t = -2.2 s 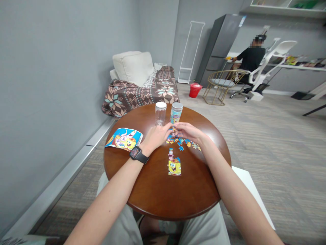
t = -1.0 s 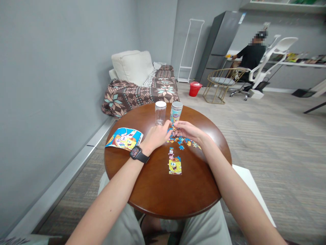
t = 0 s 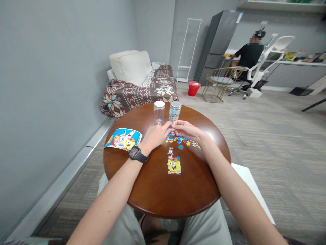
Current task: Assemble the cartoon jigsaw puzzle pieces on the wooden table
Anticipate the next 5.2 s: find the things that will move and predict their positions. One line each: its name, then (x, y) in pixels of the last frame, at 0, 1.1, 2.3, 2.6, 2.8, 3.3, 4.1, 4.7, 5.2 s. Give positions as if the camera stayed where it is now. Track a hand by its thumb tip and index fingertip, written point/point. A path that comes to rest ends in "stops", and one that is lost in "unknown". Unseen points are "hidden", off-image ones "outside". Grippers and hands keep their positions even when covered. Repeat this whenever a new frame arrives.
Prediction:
small jigsaw puzzle piece: hidden hidden hidden hidden (161, 132) (162, 132) (170, 129) stops
left hand: (172, 131)/(170, 127) (162, 131)/(160, 134) (162, 127)/(161, 129) (162, 131)/(161, 129) (161, 137)/(162, 131) (159, 137)/(162, 132) (168, 131)/(167, 130) stops

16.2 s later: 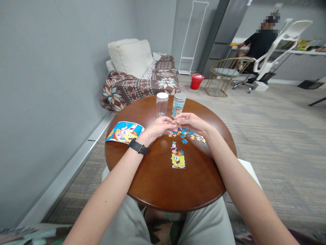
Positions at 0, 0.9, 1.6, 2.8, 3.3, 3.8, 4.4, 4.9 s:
left hand: (178, 127)/(174, 124) (178, 123)/(172, 123) (180, 125)/(174, 123) (189, 139)/(183, 132) (187, 134)/(181, 129) (169, 124)/(168, 123) (161, 119)/(163, 120) (163, 122)/(160, 125)
right hand: (177, 123)/(175, 119) (177, 124)/(174, 119) (180, 129)/(180, 123) (186, 140)/(188, 134) (183, 134)/(185, 130) (176, 120)/(175, 117) (183, 124)/(177, 124) (183, 126)/(176, 126)

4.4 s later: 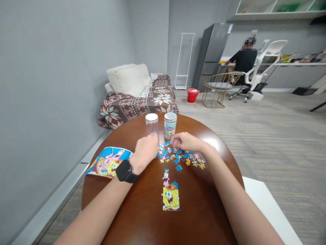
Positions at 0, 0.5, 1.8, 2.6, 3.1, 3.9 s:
left hand: (153, 141)/(155, 142) (155, 143)/(153, 147) (157, 143)/(154, 146) (168, 151)/(164, 146) stops
right hand: (178, 145)/(171, 146) (177, 148)/(169, 149) (172, 149)/(166, 149) (168, 146)/(168, 143) (169, 145)/(169, 142) (170, 144)/(168, 141)

